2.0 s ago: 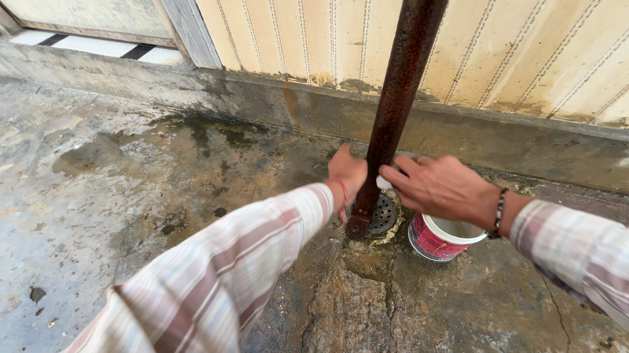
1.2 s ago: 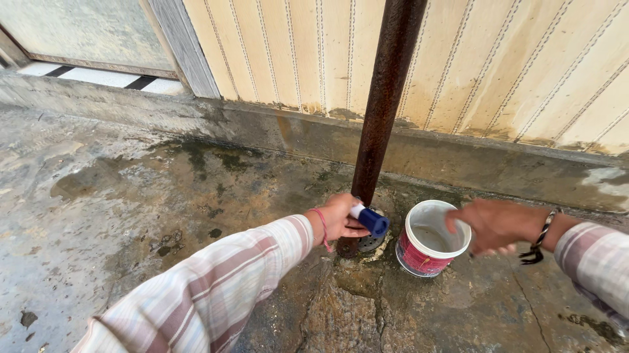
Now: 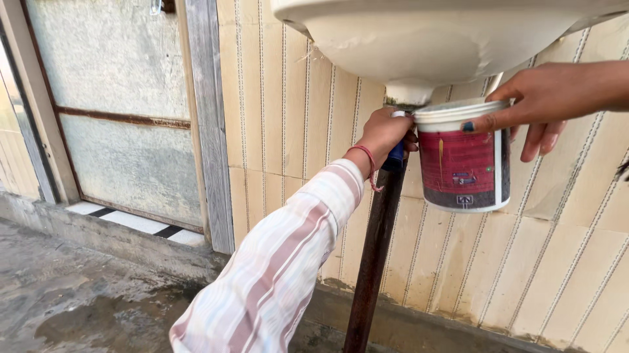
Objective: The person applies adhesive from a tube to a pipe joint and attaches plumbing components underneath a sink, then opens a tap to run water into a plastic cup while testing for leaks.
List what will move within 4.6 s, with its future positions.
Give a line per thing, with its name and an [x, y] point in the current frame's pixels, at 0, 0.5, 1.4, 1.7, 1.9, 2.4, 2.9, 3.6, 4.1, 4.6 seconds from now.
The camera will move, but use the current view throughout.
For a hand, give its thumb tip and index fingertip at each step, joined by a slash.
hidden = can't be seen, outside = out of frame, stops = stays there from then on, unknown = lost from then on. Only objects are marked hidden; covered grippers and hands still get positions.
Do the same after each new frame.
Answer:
small white brush with blue bristles: [396, 142] [391, 162] [344, 123] [363, 98] [385, 177] [420, 125] [412, 222] [360, 334] [376, 336] [371, 232]
white plastic cup with red label: [463, 155] [501, 230] [436, 98] [447, 149] [464, 224] [523, 169] [513, 267] [448, 308] [448, 292] [444, 201]
left hand: [411, 119]/[413, 123] [415, 140]/[417, 142] [338, 90]/[342, 93] [360, 69]/[366, 70] [405, 160]/[409, 161] [449, 98]/[452, 102] [438, 211]/[438, 213] [380, 319]/[380, 323] [391, 332]/[391, 336] [391, 215]/[394, 220]
right hand: [478, 126]/[498, 121] [483, 185]/[508, 195] [461, 50]/[467, 73] [460, 99]/[465, 116] [471, 202]/[480, 208] [529, 124]/[547, 141] [509, 257]/[543, 258] [405, 280]/[443, 273] [413, 264]/[447, 268] [463, 195]/[458, 187]

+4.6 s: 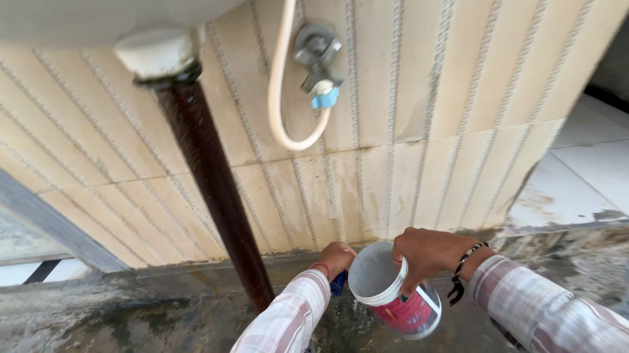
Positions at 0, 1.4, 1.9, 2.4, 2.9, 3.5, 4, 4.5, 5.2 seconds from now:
small white brush with blue bristles: [339, 280] [251, 163] [245, 130] [262, 112] [262, 72] [308, 60] [329, 54] [325, 72] [325, 71]
white plastic cup with red label: [394, 291] [364, 118] [332, 127] [330, 153] [329, 122] [330, 138] stops
chrome tap knob: outside outside outside outside [486, 50] [485, 49] [479, 48] [485, 66] [485, 66]
left hand: [355, 259]/[359, 261] [254, 125]/[252, 129] [252, 106]/[260, 101] [283, 99]/[275, 103] [284, 68]/[270, 70] [327, 35]/[325, 38] [331, 17]/[338, 20] [315, 31]/[323, 38] [324, 48]/[331, 39]
right hand: [409, 294]/[407, 267] [369, 62]/[356, 52] [337, 120]/[356, 108] [333, 167]/[343, 142] [493, 48]/[523, 58] [472, 51]/[500, 38] [511, 58]/[481, 32] [362, 6]/outside [323, 72]/[330, 80]

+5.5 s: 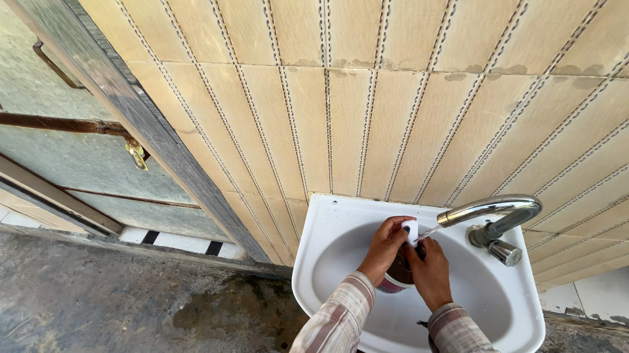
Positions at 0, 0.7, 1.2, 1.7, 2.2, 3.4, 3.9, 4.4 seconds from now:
small white brush with blue bristles: [413, 238] [408, 245] [407, 250] [406, 253] [405, 234] [326, 249] [318, 251] [324, 249]
white plastic cup with red label: [395, 276] [395, 276] [395, 276] [395, 276] [395, 276] [376, 261] [394, 238] [404, 263]
left hand: [405, 231]/[413, 222] [396, 231]/[403, 219] [392, 242]/[400, 229] [385, 243]/[390, 226] [389, 224]/[398, 236] [312, 237]/[333, 237] [299, 243]/[324, 245] [308, 239]/[332, 242]
right hand: [408, 243]/[413, 243] [414, 243]/[409, 254] [408, 237]/[404, 258] [404, 254]/[410, 248] [398, 243]/[398, 229] [411, 255]/[404, 264] [434, 250]/[405, 264] [418, 281]/[422, 272]

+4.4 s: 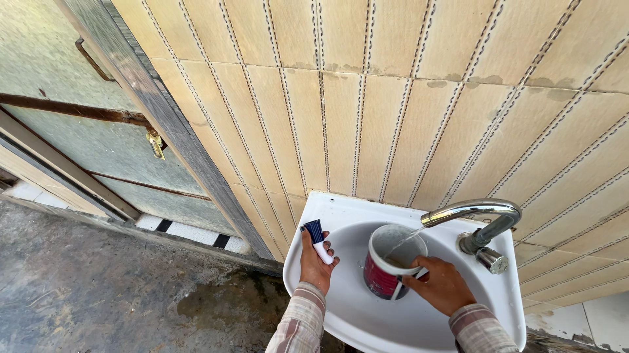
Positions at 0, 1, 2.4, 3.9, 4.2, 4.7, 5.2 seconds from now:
small white brush with blue bristles: [318, 241] [406, 243] [403, 233] [314, 228] [317, 231] [332, 240] [381, 228]
left hand: [304, 230]/[327, 236] [406, 261]/[402, 239] [320, 219]/[333, 208] [318, 217]/[320, 216] [321, 218]/[323, 218] [339, 224]/[338, 221] [392, 216]/[388, 212]
right hand: [406, 279]/[413, 271] [402, 251]/[407, 233] [405, 222]/[398, 225] [417, 222]/[404, 215] [404, 219]/[381, 219] [403, 219]/[379, 214] [428, 232]/[420, 221]

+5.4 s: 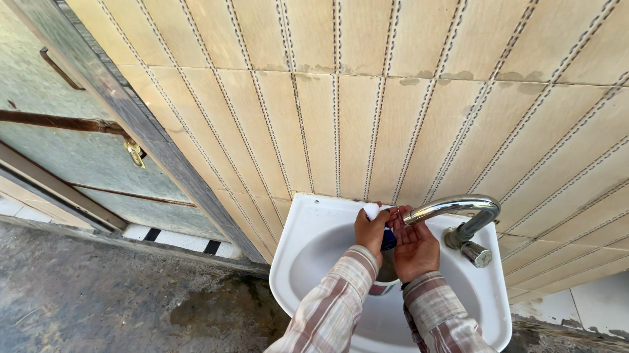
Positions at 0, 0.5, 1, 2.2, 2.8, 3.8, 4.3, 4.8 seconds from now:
small white brush with blue bristles: [380, 227] [367, 247] [364, 244] [312, 212] [304, 222] stops
left hand: [385, 211]/[381, 203] [365, 230]/[369, 220] [367, 230]/[367, 218] [314, 221]/[308, 201] [339, 213]/[335, 199] [374, 213]/[386, 206] [349, 225]/[356, 225] [425, 231]/[431, 223]
right hand: [421, 222]/[409, 211] [406, 239]/[397, 228] [395, 245]/[390, 237] [389, 225]/[378, 219] [397, 228]/[383, 218] [410, 225]/[403, 215] [400, 235]/[393, 231] [440, 248]/[446, 233]

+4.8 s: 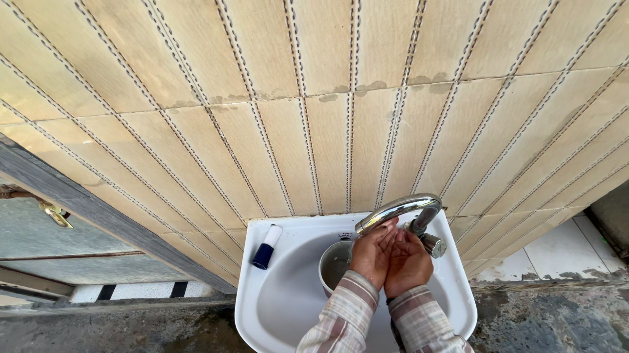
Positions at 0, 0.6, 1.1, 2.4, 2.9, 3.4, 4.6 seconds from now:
left hand: [385, 229]/[390, 219] [308, 237]/[322, 238] [312, 237]/[323, 234] [411, 189]/[433, 174] [393, 186]/[391, 205] [386, 193]/[384, 215] [386, 184]/[392, 204]
right hand: [403, 242]/[405, 226] [357, 236]/[352, 235] [357, 234]/[354, 234] [489, 182]/[481, 185] [435, 175]/[414, 197] [421, 177]/[413, 202] [442, 211]/[416, 215]

